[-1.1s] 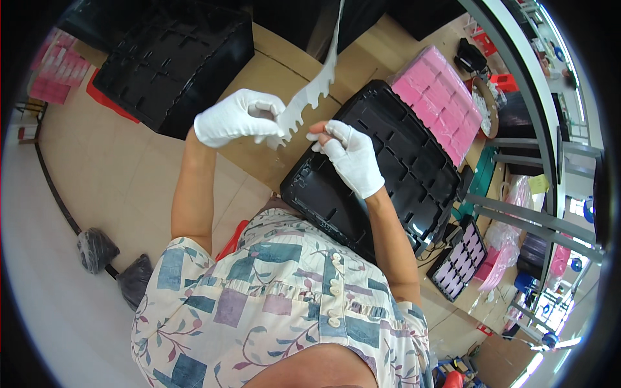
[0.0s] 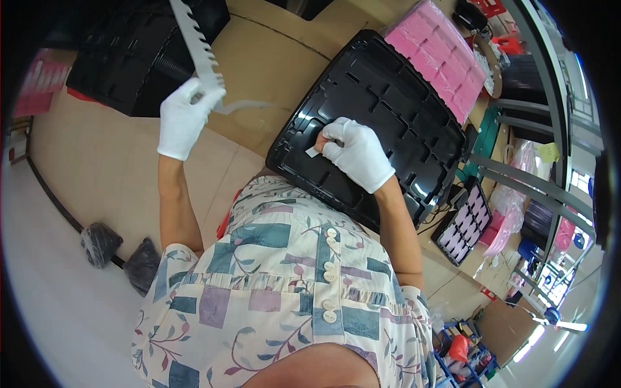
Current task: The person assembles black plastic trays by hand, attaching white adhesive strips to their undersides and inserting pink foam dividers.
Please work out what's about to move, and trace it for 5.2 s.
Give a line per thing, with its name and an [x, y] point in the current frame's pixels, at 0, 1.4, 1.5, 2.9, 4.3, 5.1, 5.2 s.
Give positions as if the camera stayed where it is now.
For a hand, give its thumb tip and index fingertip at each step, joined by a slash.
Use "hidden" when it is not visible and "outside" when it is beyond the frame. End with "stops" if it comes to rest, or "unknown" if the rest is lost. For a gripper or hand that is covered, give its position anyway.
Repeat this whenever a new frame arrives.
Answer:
long white adhesive backing strip: [202, 53] [223, 13] [234, 10] outside [185, 16] [231, 36] [239, 41]
small white adhesive tab: hidden hidden hidden hidden [422, 213] [398, 213] [398, 212]
left hand: [220, 89]/[212, 95] [272, 78]/[264, 81] [280, 85]/[271, 85] [297, 56]/[294, 50] [212, 11]/[212, 6] [248, 104]/[225, 99] [249, 111]/[228, 102]
right hand: [328, 145]/[324, 145] [381, 65]/[380, 65] [381, 61]/[381, 60] [459, 152]/[458, 149] [429, 213]/[430, 212] [402, 212]/[408, 212] [402, 211]/[407, 212]

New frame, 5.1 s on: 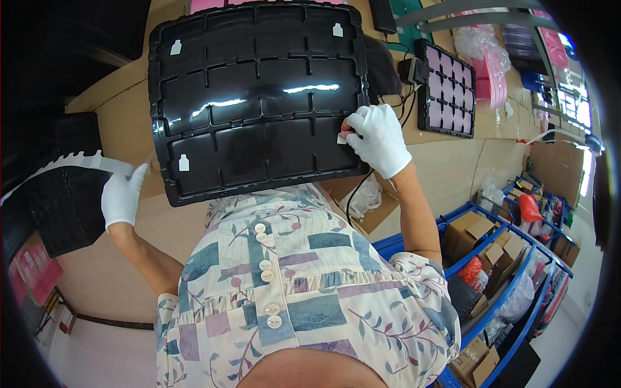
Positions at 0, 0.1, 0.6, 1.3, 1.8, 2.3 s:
long white adhesive backing strip: [78, 161] [76, 168] [75, 191] stops
left hand: [143, 168]/[131, 178] [141, 177]/[129, 182] [177, 203]/[169, 183] [199, 188]/[192, 165] [230, 187]/[223, 164] [258, 183]/[256, 165]

